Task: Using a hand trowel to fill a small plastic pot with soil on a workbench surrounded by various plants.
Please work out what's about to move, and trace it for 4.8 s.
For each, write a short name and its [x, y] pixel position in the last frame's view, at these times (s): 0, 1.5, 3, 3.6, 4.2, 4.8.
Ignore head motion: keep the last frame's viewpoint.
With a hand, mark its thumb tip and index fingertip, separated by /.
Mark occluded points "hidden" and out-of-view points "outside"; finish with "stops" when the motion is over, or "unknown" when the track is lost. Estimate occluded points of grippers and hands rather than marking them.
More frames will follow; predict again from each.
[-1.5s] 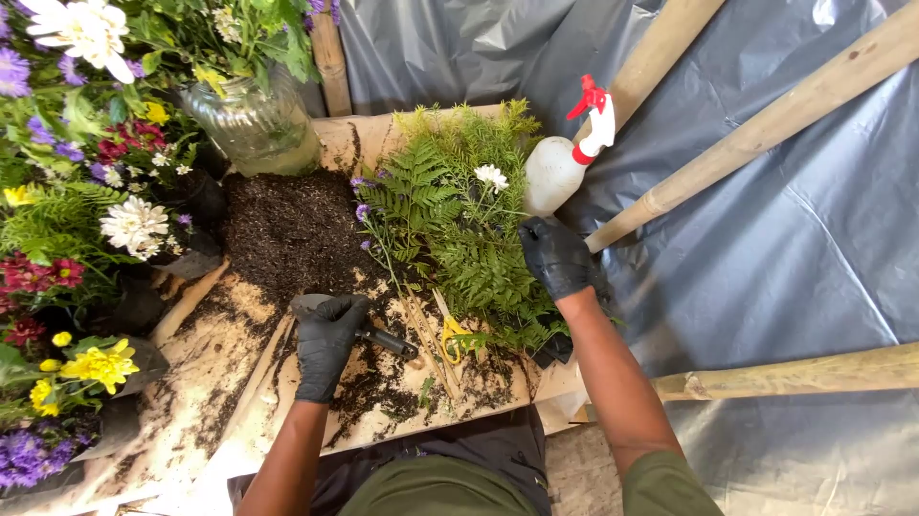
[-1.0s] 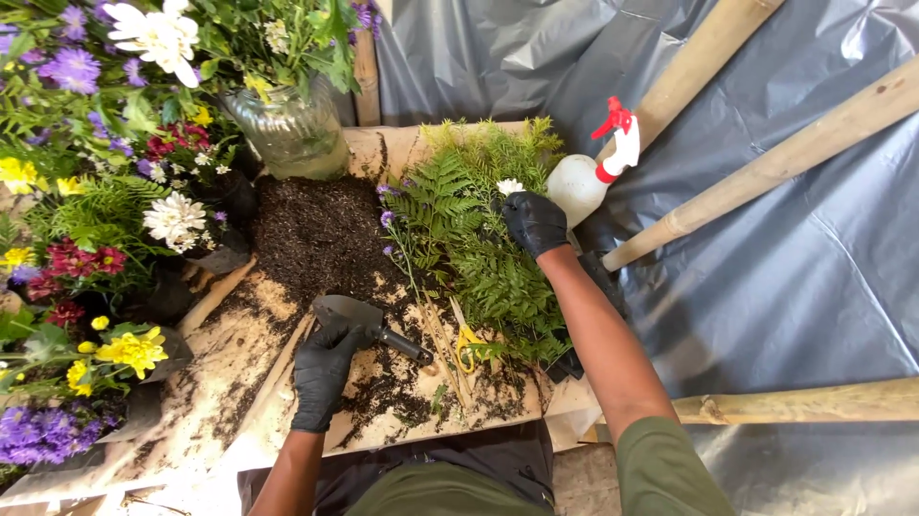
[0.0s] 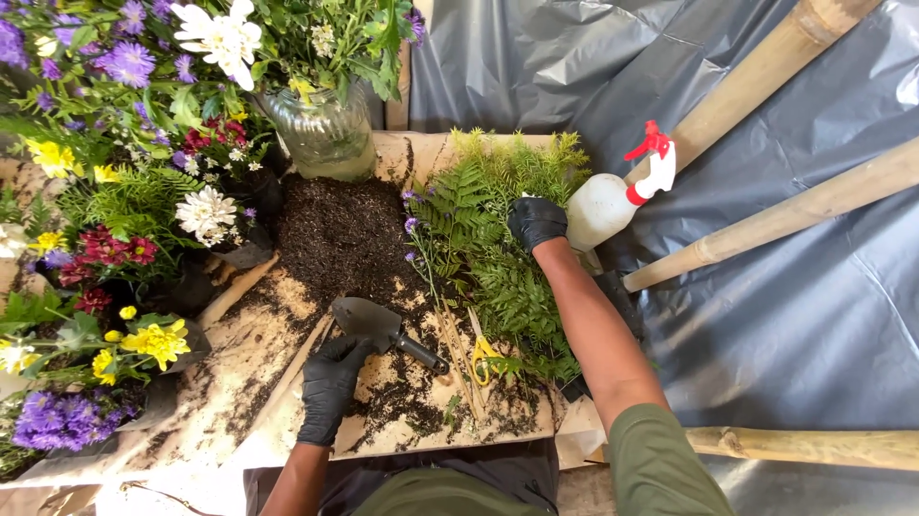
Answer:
small black plastic pot bag: hidden [416, 368] [396, 354] [293, 342] [272, 350] [285, 339]
white flower stem: [526, 198] [561, 206] stops
purple flower sprig: [415, 229] [415, 229] [415, 229] [415, 229] [420, 224] [464, 203]
left hand: [370, 332]/[366, 333] [429, 351]/[409, 323] [385, 343]/[367, 329] [285, 332]/[260, 330] [276, 352]/[257, 335] [288, 354]/[273, 336]
right hand: [512, 210]/[516, 212] [447, 351]/[441, 349] [429, 358]/[426, 357] [438, 322]/[449, 314] [442, 270]/[453, 279] [490, 264]/[513, 238]

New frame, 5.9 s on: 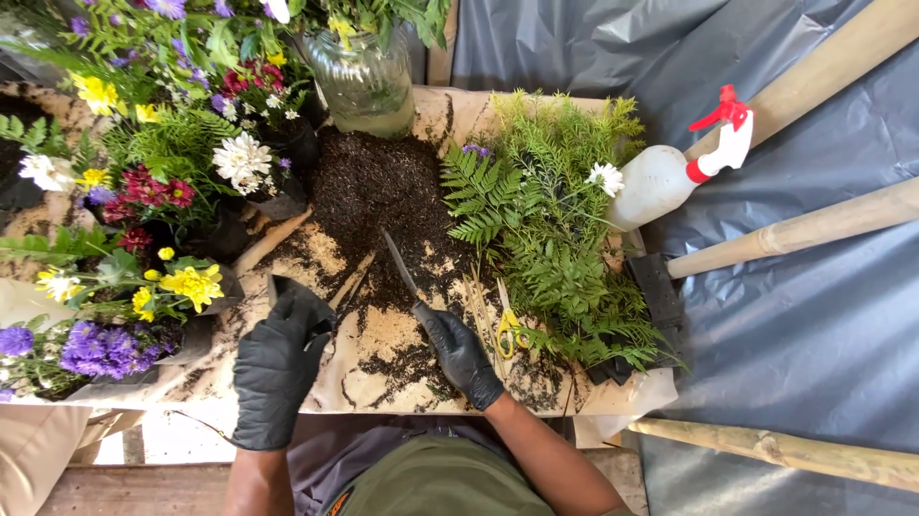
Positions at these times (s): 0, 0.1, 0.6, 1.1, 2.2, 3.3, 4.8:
black hand trowel: [409, 281] [398, 279] [362, 260] [325, 187] [351, 231] [350, 220] [356, 233]
small black plastic pot bag: [302, 301] [304, 296] [347, 362] stops
left hand: [327, 340]/[312, 308] [337, 322]/[329, 300] [373, 289]/[379, 296] [319, 219]/[324, 227] [347, 249]/[354, 269] [341, 241]/[343, 256] [348, 257]/[351, 268]
right hand: [427, 317]/[418, 314] [419, 330]/[410, 321] [379, 353]/[380, 307] [433, 387]/[424, 365] [458, 406]/[445, 386] [463, 410]/[453, 388] [465, 412]/[456, 389]

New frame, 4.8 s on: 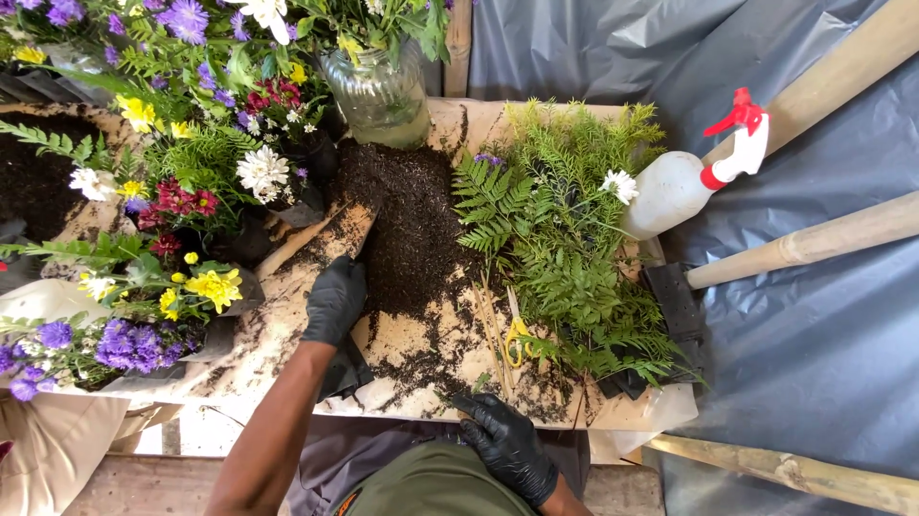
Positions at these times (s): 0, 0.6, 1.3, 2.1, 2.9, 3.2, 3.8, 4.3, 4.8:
black hand trowel: [363, 241] [379, 269] [443, 294] [348, 310] [394, 286] [301, 294] [383, 259] [438, 373] [464, 406]
small black plastic pot bag: [349, 370] [349, 370] [349, 370] [251, 368] [222, 361] [224, 363] [265, 316] [307, 272] [307, 280]
left hand: [358, 265]/[361, 275] [375, 295]/[373, 293] [433, 326]/[436, 322] [262, 371]/[259, 388] [209, 378]/[225, 354] [209, 380]/[215, 354] [258, 323]/[255, 322] [293, 275]/[292, 275] [289, 294]/[288, 285]
right hand: [464, 422]/[456, 398] [470, 410]/[460, 388] [421, 348]/[419, 326] [344, 359]/[342, 363] [372, 325]/[369, 335] [288, 337]/[294, 348] [359, 294]/[362, 306] [464, 406]/[467, 386] [478, 409]/[479, 386]

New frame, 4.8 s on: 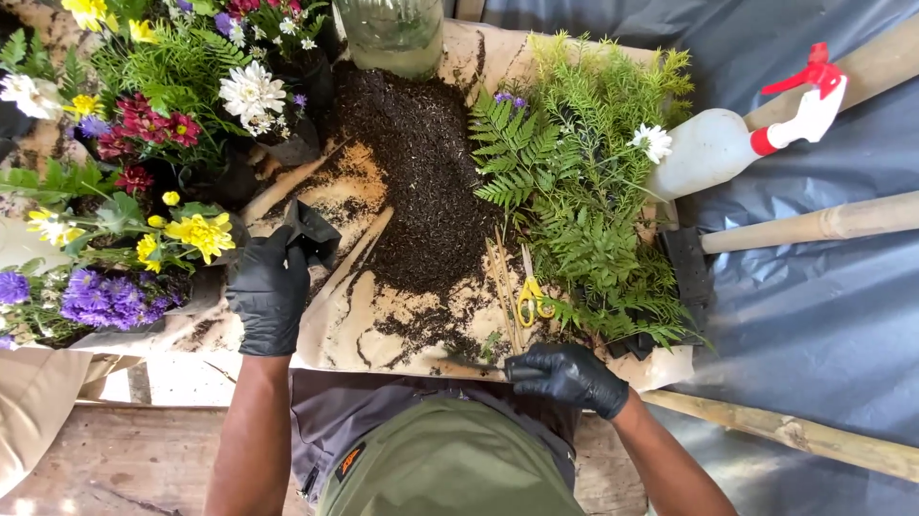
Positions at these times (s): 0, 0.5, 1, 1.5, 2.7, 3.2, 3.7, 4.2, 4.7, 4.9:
black hand trowel: [477, 367] [468, 339] [434, 286] [491, 341] [461, 267] [443, 259] [517, 323] [504, 314] [503, 348] [478, 351]
left hand: [289, 246]/[287, 235] [288, 232]/[288, 218] [288, 236]/[285, 224] [295, 216]/[294, 206] [416, 259]/[405, 228] [398, 261]/[389, 229] [403, 265]/[392, 235] [406, 271]/[399, 243] [397, 269]/[393, 241] [388, 268]/[388, 241]
right hand: [493, 371]/[492, 347] [466, 352]/[464, 335] [464, 324]/[467, 308] [572, 403]/[547, 351] [506, 299]/[507, 278] [490, 288]/[484, 266] [538, 389]/[553, 351] [520, 376]/[533, 345] [535, 400]/[546, 367] [518, 393]/[520, 364]

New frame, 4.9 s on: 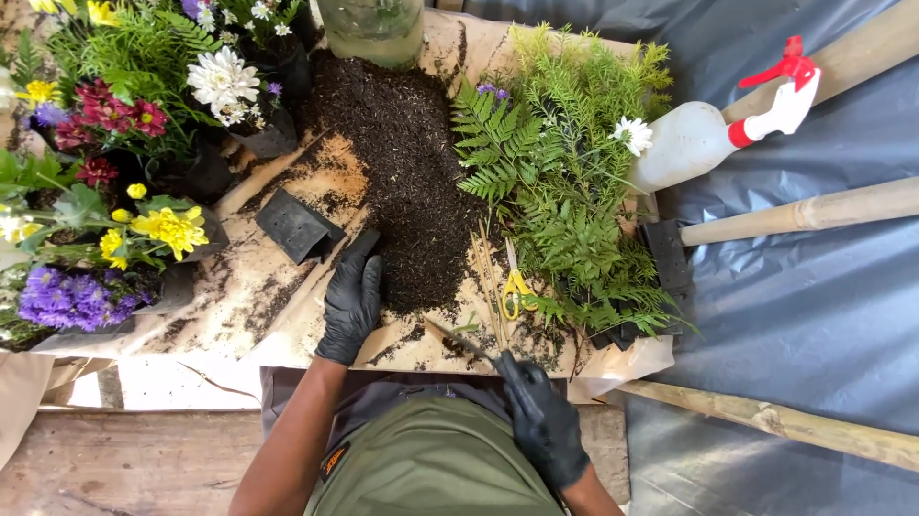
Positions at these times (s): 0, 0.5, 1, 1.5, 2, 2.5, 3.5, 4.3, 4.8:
black hand trowel: [467, 345] [424, 325] [522, 361] [470, 310] [460, 260] [422, 251] [471, 281] [453, 339] [473, 258]
left hand: [375, 262]/[375, 235] [359, 258]/[369, 233] [386, 257]/[392, 235] [385, 266]/[392, 244] [381, 257]/[384, 231] [373, 262]/[372, 235] [393, 254]/[403, 227] [376, 250]/[387, 227] [380, 251]/[389, 225]
right hand: [507, 386]/[509, 357] [469, 344]/[446, 320] [556, 407]/[548, 375] [504, 356]/[499, 326] [510, 314]/[508, 291] [470, 286]/[465, 265] [488, 317]/[487, 284] [518, 351]/[497, 335] [522, 314]/[509, 286]

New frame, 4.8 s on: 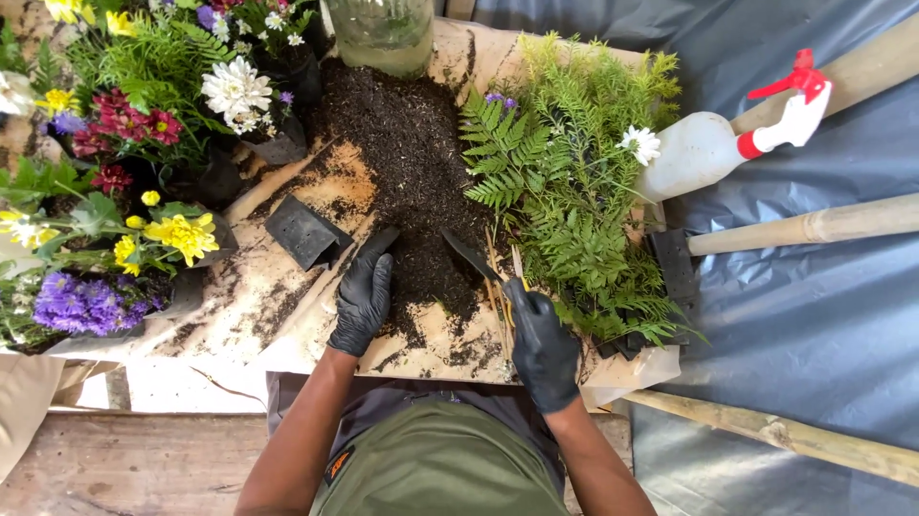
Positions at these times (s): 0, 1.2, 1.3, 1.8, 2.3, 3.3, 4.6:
black hand trowel: [477, 262] [466, 273] [468, 271] [446, 278] [447, 310] [465, 284] [483, 291]
left hand: [385, 255]/[393, 229] [414, 256]/[423, 229] [411, 257]/[422, 229] [379, 252]/[392, 223] [392, 256]/[405, 233] [415, 260]/[429, 235] [381, 253]/[392, 228]
right hand: [526, 319]/[513, 291] [470, 313]/[466, 287] [475, 311]/[474, 288] [496, 324]/[501, 306] [506, 344]/[504, 328] [472, 324]/[468, 296] [524, 363]/[530, 342]

